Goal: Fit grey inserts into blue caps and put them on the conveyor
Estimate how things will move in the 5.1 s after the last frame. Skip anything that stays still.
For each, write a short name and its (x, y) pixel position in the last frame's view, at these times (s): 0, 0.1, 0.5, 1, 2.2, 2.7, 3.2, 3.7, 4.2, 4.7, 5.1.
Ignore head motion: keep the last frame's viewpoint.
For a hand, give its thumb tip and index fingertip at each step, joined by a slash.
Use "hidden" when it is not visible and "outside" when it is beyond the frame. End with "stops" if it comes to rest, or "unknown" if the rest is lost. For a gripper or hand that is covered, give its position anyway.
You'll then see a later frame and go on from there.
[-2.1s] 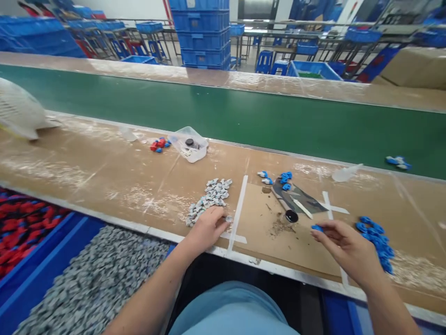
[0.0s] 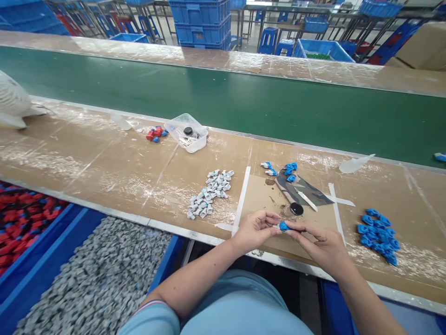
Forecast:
blue cap: (284, 226) (283, 229) (281, 227) (281, 225) (269, 166) hidden hidden hidden hidden hidden hidden
grey insert: (279, 228) (278, 230) (277, 229) (278, 228) (265, 167) hidden hidden hidden hidden hidden hidden
blue cap: hidden hidden hidden hidden hidden hidden (338, 212) (303, 211) (304, 217) (279, 229) (278, 229)
grey insert: hidden hidden hidden hidden hidden hidden hidden (262, 210) (274, 222) (274, 229) (273, 231)
left hand: (286, 234)/(280, 220) (287, 237)/(281, 222) (285, 233)/(278, 223) (286, 228)/(278, 220) (267, 170)/(267, 167) (228, 175)/(232, 169) (227, 194)/(232, 194) (267, 217)/(261, 211) (277, 227)/(276, 216) (281, 235)/(280, 221) (281, 234)/(277, 222)
right hand: (290, 231)/(283, 226) (290, 233)/(283, 228) (286, 234)/(281, 229) (288, 232)/(281, 225) (375, 213)/(370, 211) unknown

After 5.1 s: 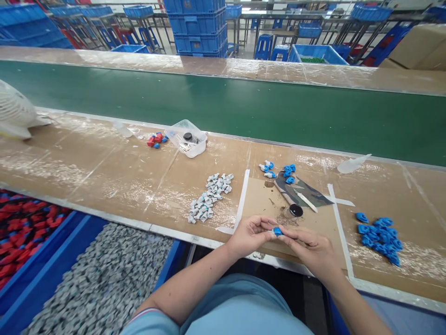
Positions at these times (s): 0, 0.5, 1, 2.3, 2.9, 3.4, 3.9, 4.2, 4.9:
blue cap: hidden hidden hidden hidden (306, 210) (303, 211) (300, 220) (282, 227) (280, 232)
grey insert: hidden hidden hidden hidden (250, 213) (270, 222) (278, 226) (275, 227) (276, 233)
left hand: (281, 236)/(277, 224) (279, 233)/(281, 222) (276, 235)/(284, 225) (217, 199)/(222, 197) (247, 213)/(251, 212) (276, 228)/(273, 218) (284, 232)/(279, 222) (283, 233)/(279, 222) (283, 235)/(278, 226)

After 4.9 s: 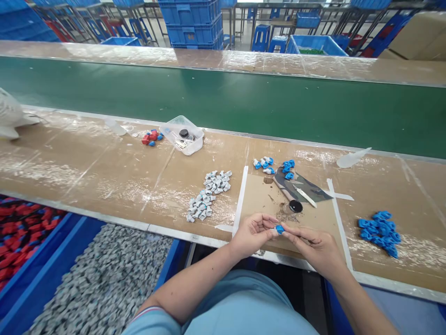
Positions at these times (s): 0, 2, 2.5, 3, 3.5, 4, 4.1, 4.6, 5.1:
blue cap: (279, 229) (252, 152) stops
grey insert: (276, 231) (249, 153) stops
blue cap: hidden (357, 218) (318, 213) (304, 208) (307, 206) (293, 218) (288, 221) (284, 230) (284, 225)
grey insert: hidden hidden (265, 216) (276, 218) (278, 219) (281, 222) (280, 222) (280, 231) (280, 228)
left hand: (283, 233)/(278, 222) (228, 189)/(233, 192) (269, 213)/(268, 210) (279, 222)/(281, 217) (279, 223)/(283, 217) (284, 228)/(279, 216) (285, 228)/(279, 215) (287, 237)/(284, 221) (286, 228)/(279, 217)
right hand: (287, 234)/(278, 229) (357, 215)/(347, 212) (318, 217)/(310, 207) (307, 212)/(299, 205) (310, 208)/(305, 203) (295, 223)/(292, 215) (291, 225)/(288, 217) (289, 234)/(282, 230) (289, 232)/(281, 222)

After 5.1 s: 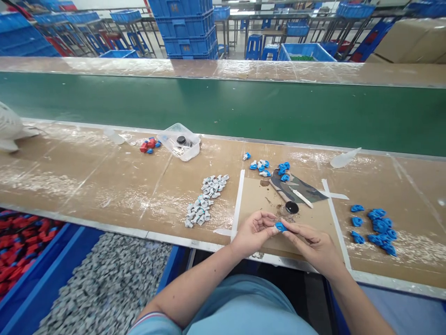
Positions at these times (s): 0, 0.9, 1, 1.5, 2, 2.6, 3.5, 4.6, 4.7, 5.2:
blue cap: (280, 226) (283, 228) (273, 215) (250, 160) hidden hidden hidden hidden hidden hidden
grey insert: (277, 229) (278, 230) (268, 216) hidden hidden hidden hidden hidden hidden hidden
blue cap: hidden hidden hidden (356, 207) (341, 213) (315, 224) (307, 221) (307, 209) (305, 208) (298, 208)
grey insert: hidden hidden hidden hidden hidden (240, 205) (272, 222) stops
left hand: (282, 229)/(276, 219) (277, 233)/(284, 224) (268, 218)/(274, 211) (248, 168)/(250, 157) (215, 198)/(219, 195) (244, 207)/(243, 203) (278, 227)/(270, 221) (270, 217)/(275, 217) (271, 217)/(276, 218) (276, 224)/(278, 218)
right hand: (286, 232)/(277, 223) (288, 235)/(280, 226) (324, 221)/(316, 214) (350, 206)/(351, 207) unknown

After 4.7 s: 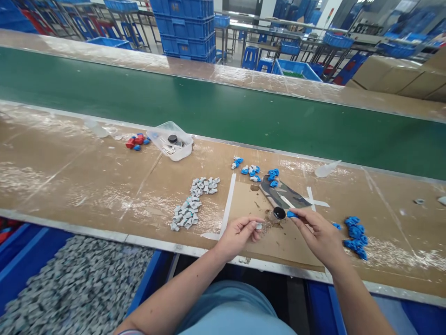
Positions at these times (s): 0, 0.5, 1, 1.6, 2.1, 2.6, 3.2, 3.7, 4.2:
blue cap: (291, 214) (285, 214) (288, 218) (270, 234) (266, 232) (267, 228) (245, 180) hidden hidden
grey insert: (259, 225) (260, 226) (266, 229) (265, 235) (263, 234) (263, 230) (241, 182) hidden hidden
bunch of assembled blue and grey caps: (249, 170) (249, 170) (249, 170) (249, 170) (249, 170) (249, 170) (249, 170) (255, 162) (270, 133)
left hand: (260, 222)/(264, 223) (265, 229)/(266, 223) (271, 233)/(267, 227) (271, 238)/(269, 234) (269, 235)/(266, 233) (264, 235)/(269, 223) (243, 186)/(246, 180) (260, 168)/(259, 159) (267, 133)/(261, 129)
right hand: (294, 218)/(289, 211) (290, 217)/(281, 211) (290, 221)/(284, 214) (275, 237)/(269, 233) (270, 237)/(265, 232) (272, 234)/(265, 227) (297, 237)/(290, 225) unknown

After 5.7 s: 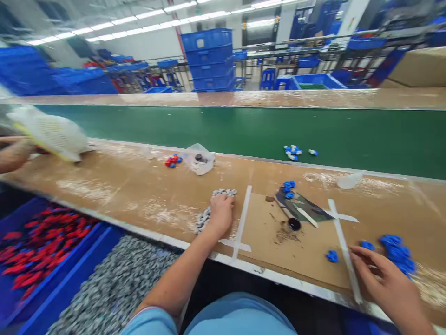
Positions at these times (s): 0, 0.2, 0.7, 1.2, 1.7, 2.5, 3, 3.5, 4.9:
blue cap: (332, 256) (332, 256) (332, 257) (335, 241) (317, 231) (299, 225) (305, 224) (303, 228) (286, 249)
grey insert: hidden hidden (238, 207) (271, 228) (277, 235) (280, 234) (284, 237) (282, 236) (282, 249)
left hand: (229, 204)/(234, 206) (232, 203)/(235, 209) (237, 210)/(240, 206) (274, 231)/(275, 227) (280, 237)/(284, 232) (281, 238)/(285, 234) (286, 240)/(285, 235) (286, 240)/(283, 234) (287, 251)/(286, 243)
right hand: (355, 259)/(349, 253) (357, 256)/(349, 251) (331, 259)/(323, 252) (336, 239)/(330, 237) (316, 233)/(309, 226) (302, 227)/(295, 222) (305, 225)/(301, 223) (305, 230)/(299, 224) (290, 251)/(283, 249)

